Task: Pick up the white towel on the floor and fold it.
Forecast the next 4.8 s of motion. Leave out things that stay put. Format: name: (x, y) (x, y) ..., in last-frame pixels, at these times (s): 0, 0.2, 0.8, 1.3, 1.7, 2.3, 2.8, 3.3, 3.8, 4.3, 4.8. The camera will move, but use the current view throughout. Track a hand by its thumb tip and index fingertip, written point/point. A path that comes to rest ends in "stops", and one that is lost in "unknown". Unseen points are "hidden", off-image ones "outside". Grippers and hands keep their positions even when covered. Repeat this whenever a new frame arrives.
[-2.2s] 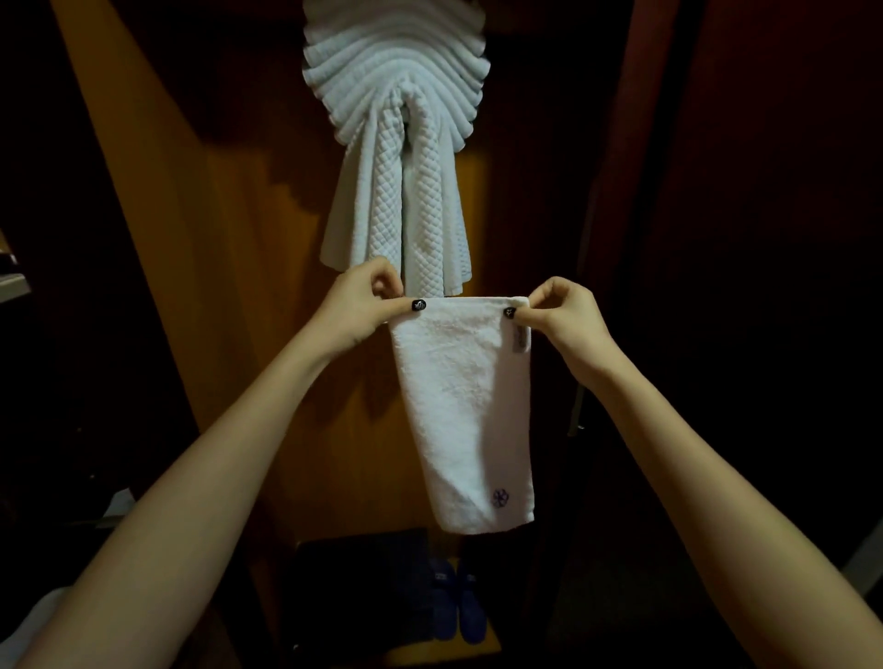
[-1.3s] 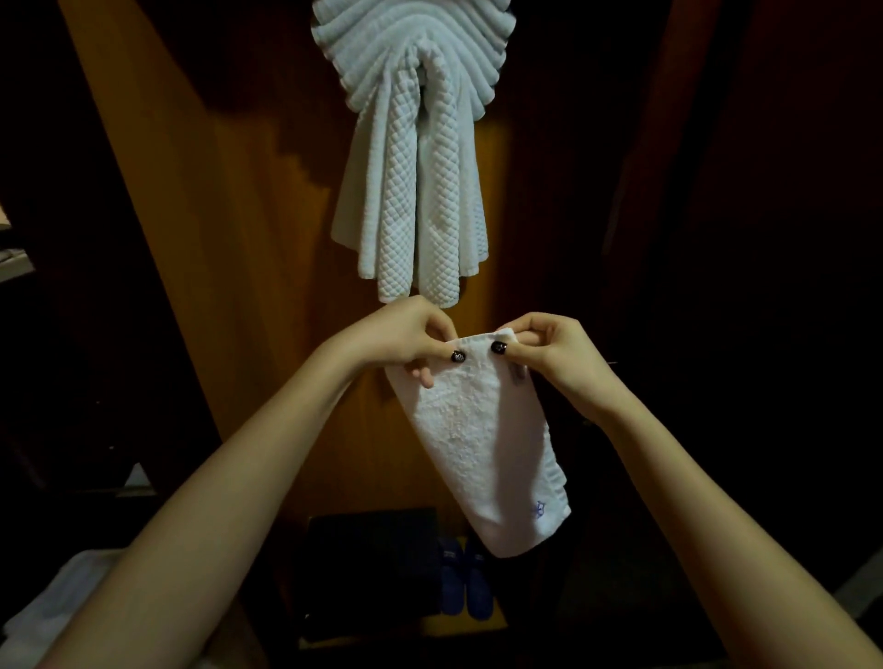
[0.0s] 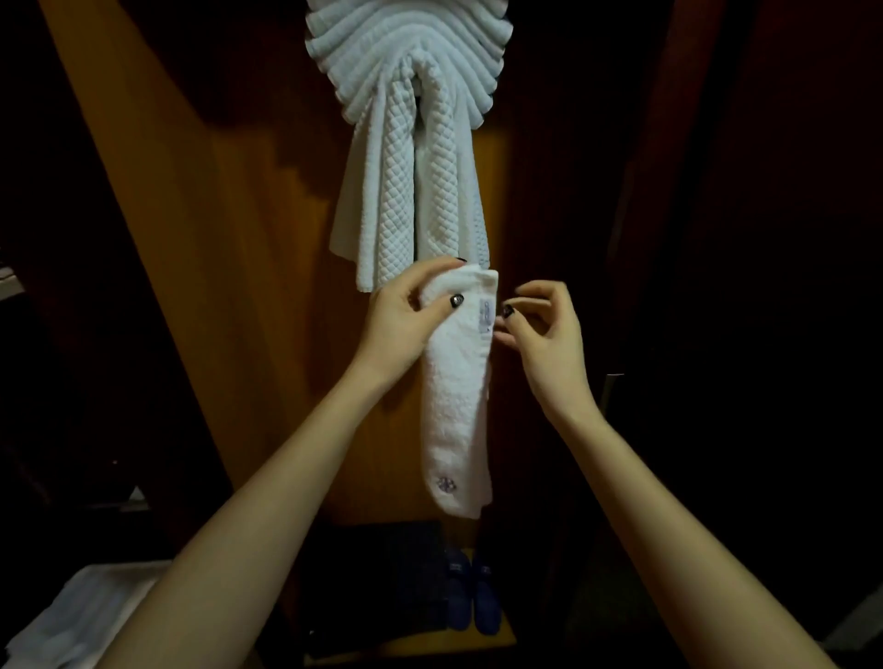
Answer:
white towel with purple flower: (457, 390) (458, 358) (460, 328) (461, 333) (475, 340) (466, 336) (451, 332) (447, 336) (445, 298) (427, 98) (404, 2)
left hand: (457, 294)/(462, 258) (446, 258)/(442, 231) (436, 218)/(415, 172) (405, 236)/(375, 196) (405, 253)/(383, 217) (421, 232)/(402, 207) (415, 209)/(398, 185) (383, 236)/(367, 216) (358, 225)/(340, 192) (301, 92)/(277, 32) (287, 1)/outside
right hand: (506, 311)/(510, 296) (475, 364)/(480, 352) (476, 429)/(480, 424) (521, 422)/(539, 441) (557, 410)/(561, 416) (523, 431)/(503, 426) (487, 445)/(466, 437) (516, 413)/(520, 433) (542, 363)/(545, 354) (571, 116)/(555, 80) (509, 4)/outside

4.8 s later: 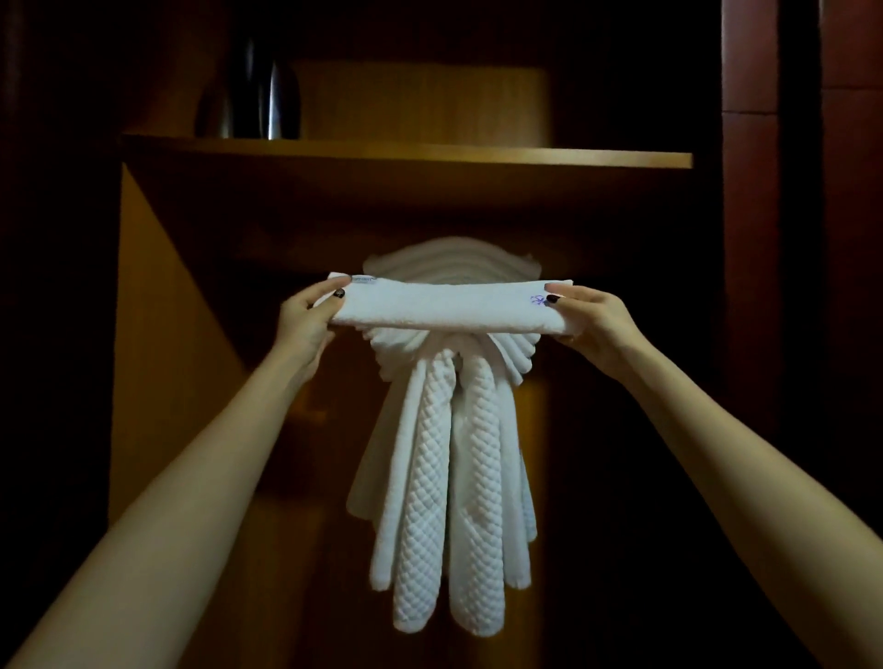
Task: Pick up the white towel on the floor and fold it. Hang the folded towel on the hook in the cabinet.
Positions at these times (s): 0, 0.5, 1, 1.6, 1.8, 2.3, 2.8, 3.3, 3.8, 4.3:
white towel with purple flower: (450, 305) (455, 321) (457, 322) (462, 322) (461, 323) (460, 329) hidden hidden hidden hidden
left hand: (342, 298)/(350, 282) (363, 339)/(368, 324) (392, 365)/(403, 369) (454, 340)/(436, 312) (446, 340)/(432, 315) (472, 456)/(457, 409) outside unknown
right hand: (550, 302)/(542, 291) (529, 349)/(525, 348) (531, 356)/(519, 383) (460, 354)/(462, 328) (461, 351)/(462, 329) (536, 475)/(556, 430) outside unknown

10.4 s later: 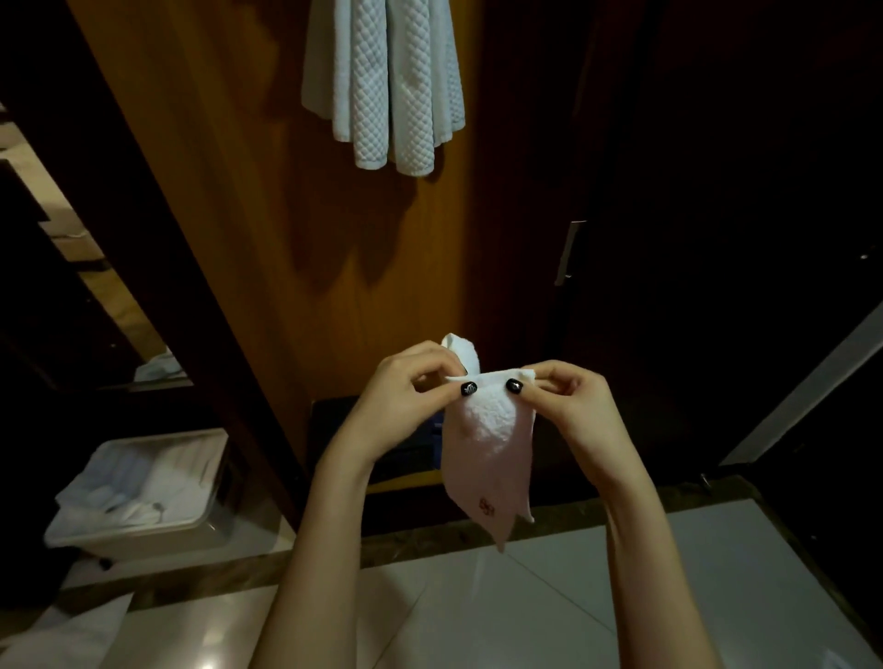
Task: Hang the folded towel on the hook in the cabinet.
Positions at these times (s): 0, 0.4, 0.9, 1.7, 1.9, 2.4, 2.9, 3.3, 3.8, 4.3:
white towel with red flower: (488, 441) (469, 440) (457, 451) (451, 417) (444, 380) (453, 269) (475, 253) (482, 271) (468, 259) (469, 244)
left hand: (468, 382)/(463, 390) (470, 375)/(429, 377) (441, 369)/(418, 368) (432, 341)/(449, 326) (436, 310)/(439, 291) (435, 191)/(432, 165) (420, 159)/(411, 133) (446, 151)/(439, 127) (443, 117)/(444, 85) (395, 138)/(392, 111)
right hand: (508, 383)/(505, 378) (484, 364)/(471, 359) (462, 369)/(467, 374) (485, 327)/(467, 329) (485, 340)/(475, 320) (481, 360)/(497, 374) (556, 335)/(555, 359) (538, 370)/(524, 371) (519, 372)/(494, 362) (564, 309)/(563, 290)

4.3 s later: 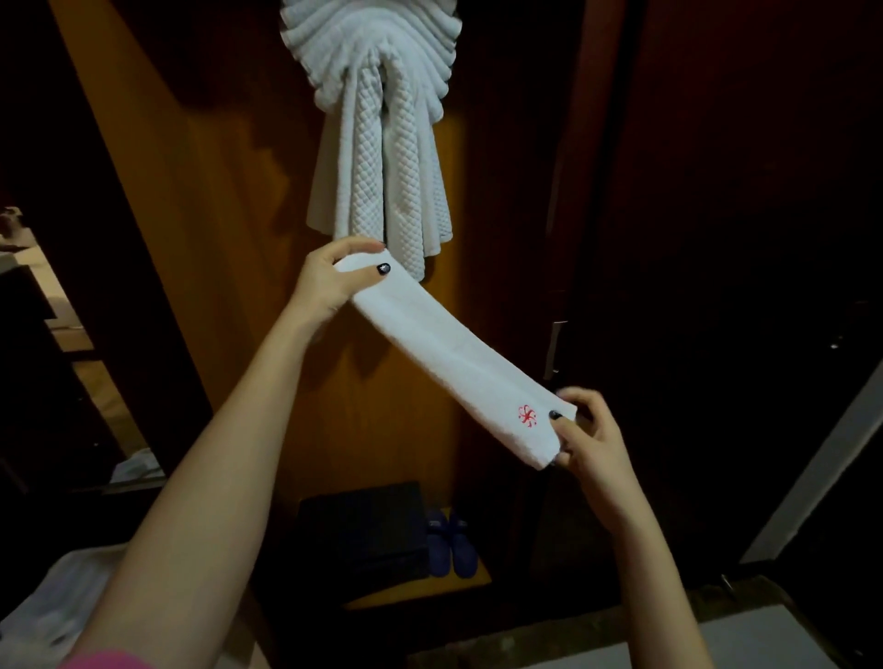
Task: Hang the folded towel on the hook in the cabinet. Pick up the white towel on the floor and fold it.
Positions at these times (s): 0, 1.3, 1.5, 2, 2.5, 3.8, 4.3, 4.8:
white towel with red flower: (455, 359) outside (379, 4) (378, 18) (378, 15) hidden hidden hidden
left hand: (387, 268)/(384, 247) outside outside (316, 62)/(321, 64) (337, 31)/(342, 28) (761, 449)/(786, 416) outside outside
right hand: (549, 419)/(547, 400) (467, 8)/outside (459, 20)/outside (436, 83)/(426, 73) (417, 49)/(415, 45) (882, 557)/outside outside outside

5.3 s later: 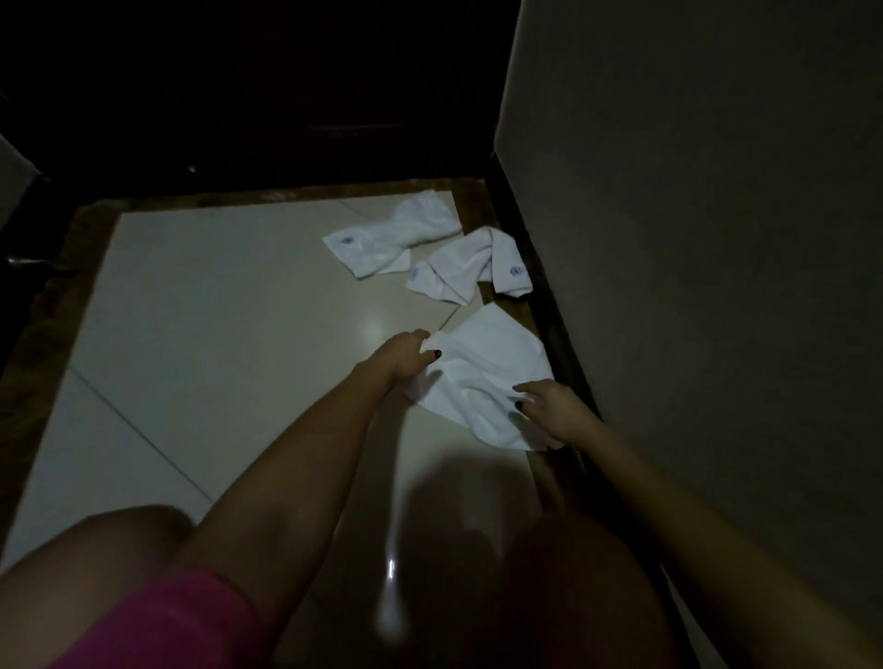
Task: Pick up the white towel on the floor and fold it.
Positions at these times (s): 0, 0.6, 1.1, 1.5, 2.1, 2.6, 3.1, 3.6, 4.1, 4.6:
white towel with red flower: (486, 375) (488, 379) (507, 344) outside hidden hidden hidden hidden hidden hidden
left hand: (437, 352)/(422, 333) (438, 394)/(426, 384) (443, 287)/(428, 289) outside unknown
right hand: (520, 404)/(516, 391) (509, 447)/(511, 444) (589, 346)/(576, 346) unknown

